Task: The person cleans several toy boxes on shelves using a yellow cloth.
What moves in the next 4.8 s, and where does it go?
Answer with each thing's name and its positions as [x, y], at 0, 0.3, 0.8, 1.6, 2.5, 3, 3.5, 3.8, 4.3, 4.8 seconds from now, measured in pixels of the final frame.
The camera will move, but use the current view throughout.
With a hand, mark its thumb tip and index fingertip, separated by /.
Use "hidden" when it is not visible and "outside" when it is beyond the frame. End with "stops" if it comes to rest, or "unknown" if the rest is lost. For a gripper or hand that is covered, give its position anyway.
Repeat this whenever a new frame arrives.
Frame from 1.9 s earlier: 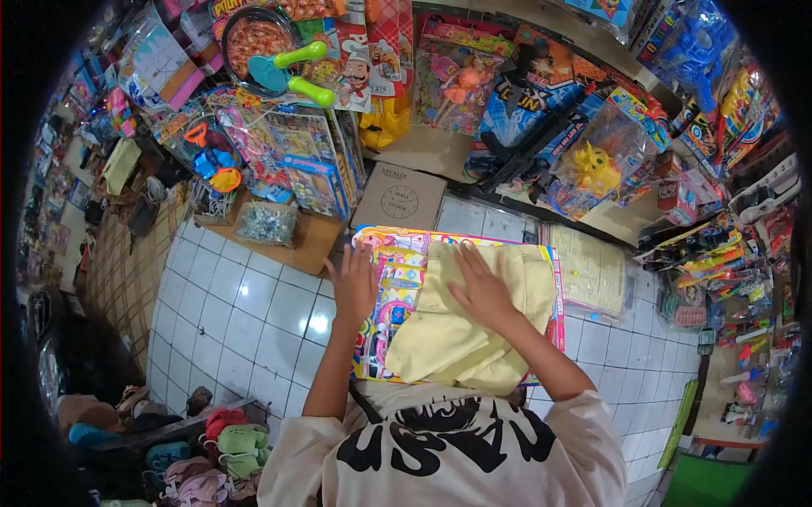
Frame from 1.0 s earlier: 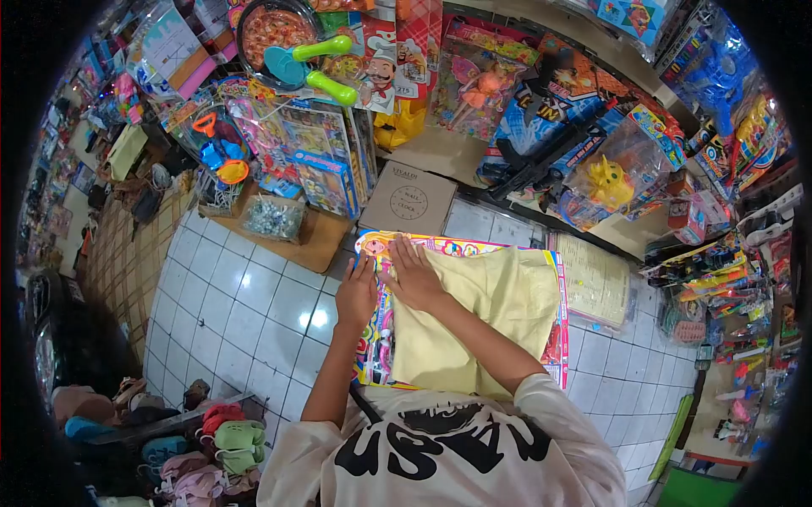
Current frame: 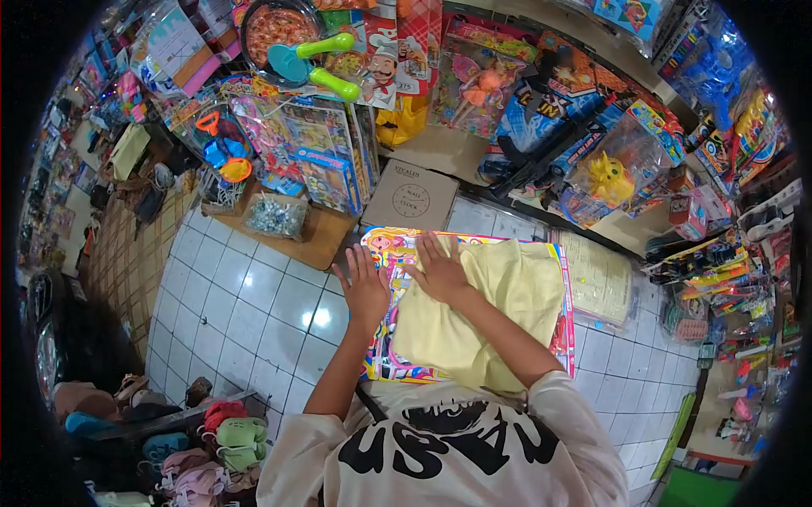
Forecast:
yellow cloth: [482, 312] [478, 313] [476, 309] [479, 314] [482, 317] [479, 311] [485, 320] [481, 307] [495, 323] [489, 316]
right hand: [407, 267]/[421, 237] [396, 300]/[387, 277] [394, 271]/[400, 242] [406, 277]/[403, 248] [425, 300]/[412, 279] [412, 294]/[396, 273] [484, 293]/[475, 274] [405, 274]/[393, 257] [477, 297]/[478, 278] [448, 284]/[450, 268]

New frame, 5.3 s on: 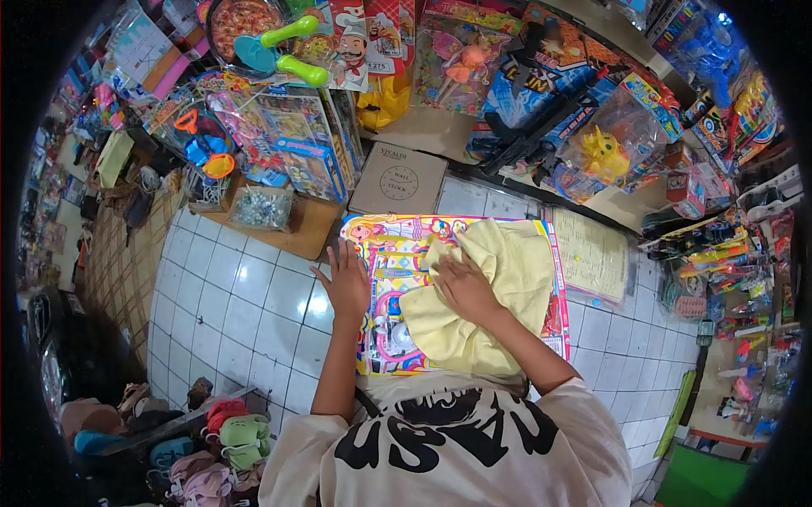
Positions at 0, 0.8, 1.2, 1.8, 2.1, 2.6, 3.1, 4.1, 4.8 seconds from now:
yellow cloth: [485, 302] [484, 297] [480, 301] [495, 304] [502, 291] [492, 274] [490, 274] [477, 269] [478, 268]
colorful doctor playset package: [455, 295] [455, 290] [451, 292] [453, 292] [448, 287] [449, 273] stops
right hand: [438, 282]/[436, 264] [398, 294]/[386, 281] [414, 268]/[406, 256] [457, 293]/[451, 285] [542, 259]/[531, 260] [392, 286]/[381, 275] [402, 279]/[396, 268] [405, 312]/[401, 303] [379, 312]/[371, 304]

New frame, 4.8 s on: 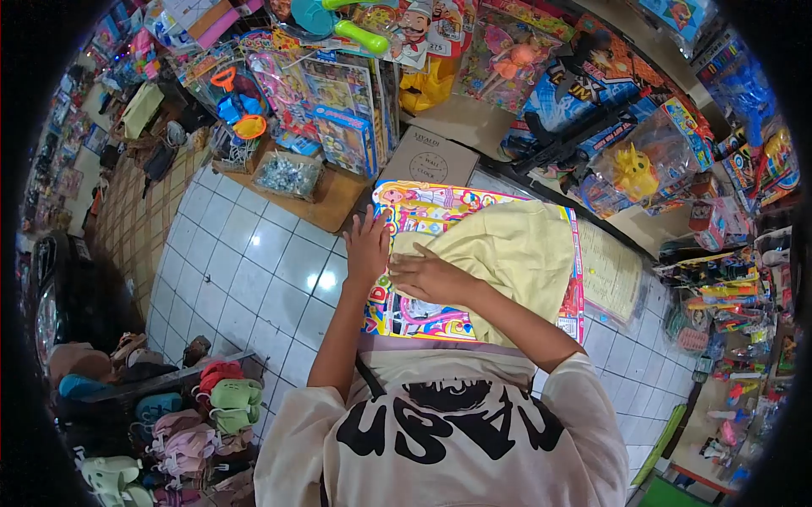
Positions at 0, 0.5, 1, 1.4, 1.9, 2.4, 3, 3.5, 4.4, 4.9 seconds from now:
yellow cloth: [504, 260] [498, 265] [506, 264] [507, 272] [508, 273] [502, 275] [515, 275] [515, 268] [603, 273] [507, 298]
right hand: [400, 290]/[392, 281] [426, 314]/[409, 300] [420, 275]/[420, 258] [421, 300]/[398, 282] [447, 329]/[436, 319] [442, 337]/[423, 323] [449, 284]/[448, 276] [443, 293]/[436, 279] [685, 284]/[675, 256] [439, 339]/[418, 323]

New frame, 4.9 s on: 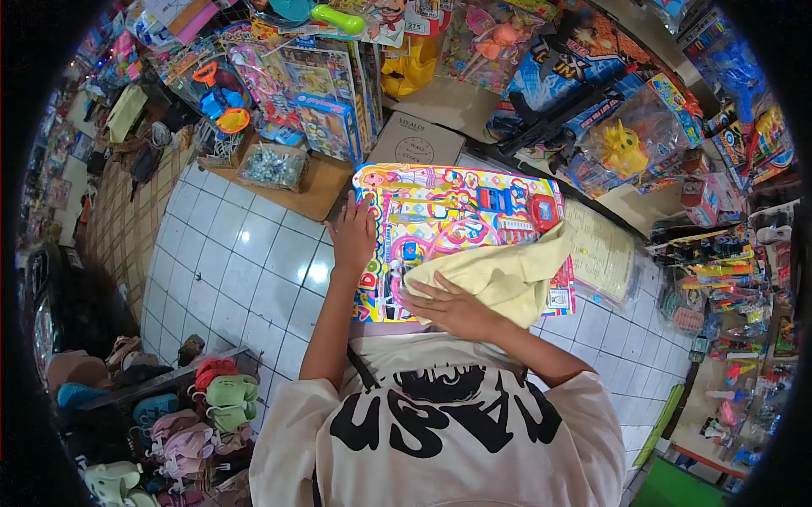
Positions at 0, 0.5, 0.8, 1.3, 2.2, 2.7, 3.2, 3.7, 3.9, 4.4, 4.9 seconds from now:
yellow cloth: [497, 276] [528, 264] [514, 265] [523, 263] [524, 260] [526, 270] [525, 263] [525, 266] [527, 270] [539, 271] [532, 250]
right hand: [430, 322]/[407, 305] [464, 267]/[454, 242] [454, 303]/[445, 292] [462, 298]/[456, 284] [464, 245]/[462, 225] [480, 255]/[486, 245] [456, 260]/[451, 244] [480, 249]/[477, 237] [487, 273]/[492, 262] [498, 320]/[488, 309] [551, 197]/[541, 206]

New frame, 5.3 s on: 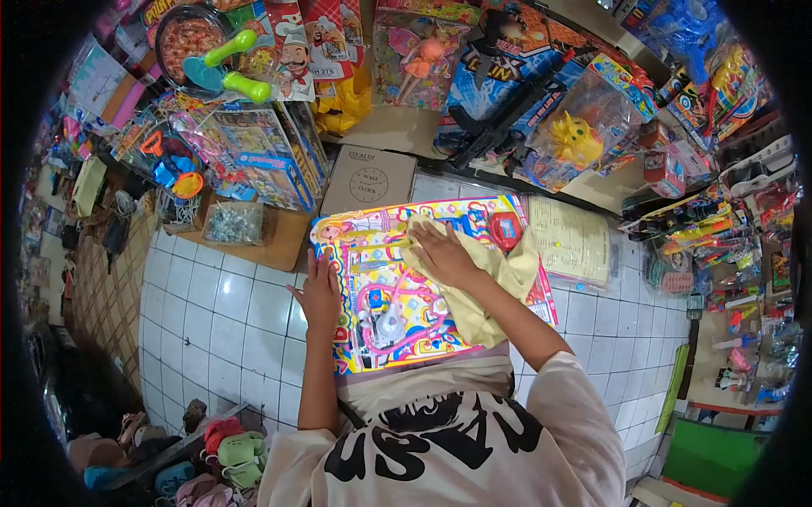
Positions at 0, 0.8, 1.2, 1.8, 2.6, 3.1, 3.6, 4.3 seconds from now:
yellow cloth: [482, 279] [479, 285] [480, 281] [482, 282] [478, 285] [479, 282] [493, 281] [443, 293]
right hand: [417, 252]/[413, 230] [432, 260]/[426, 254] [433, 229]/[438, 213] [452, 233]/[460, 218] [460, 254]/[472, 241] [444, 257]/[440, 260] [410, 300]/[405, 246] [543, 251]/[538, 251]

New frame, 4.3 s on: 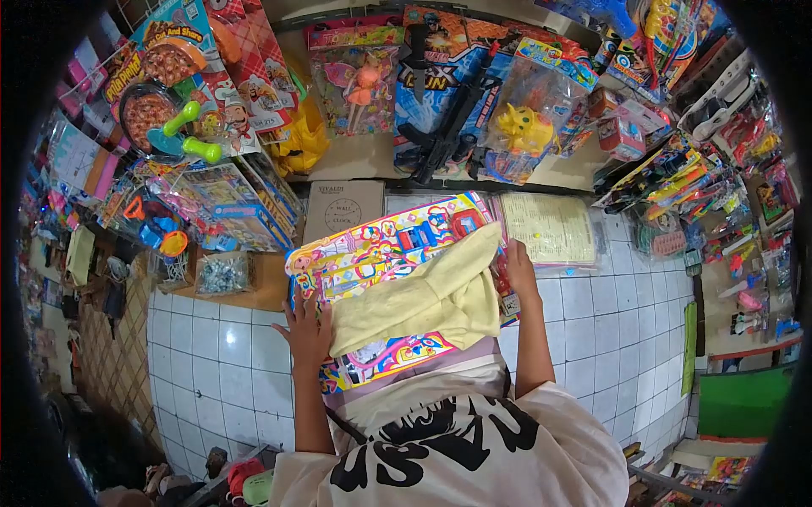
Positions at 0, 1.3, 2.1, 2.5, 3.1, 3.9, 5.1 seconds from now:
yellow cloth: [419, 302] [379, 317] [378, 311] [380, 316] [381, 311] [389, 305] [371, 322]
colorful doctor playset package: [397, 289] [368, 304] [367, 305] [372, 305] [371, 303] [374, 302] [368, 306]
left hand: [326, 310]/[315, 292] [392, 268]/[360, 241] [359, 249]/[359, 237] [407, 269]/[405, 249] [386, 235]/[387, 230] [406, 223]/[411, 216] [400, 297]/[397, 290]
right hand: [510, 242]/[508, 244] [438, 291]/[441, 272] [439, 294]/[438, 283] [442, 293]/[440, 285] [441, 292]/[440, 285] [449, 287]/[457, 271] [472, 283]/[476, 265]

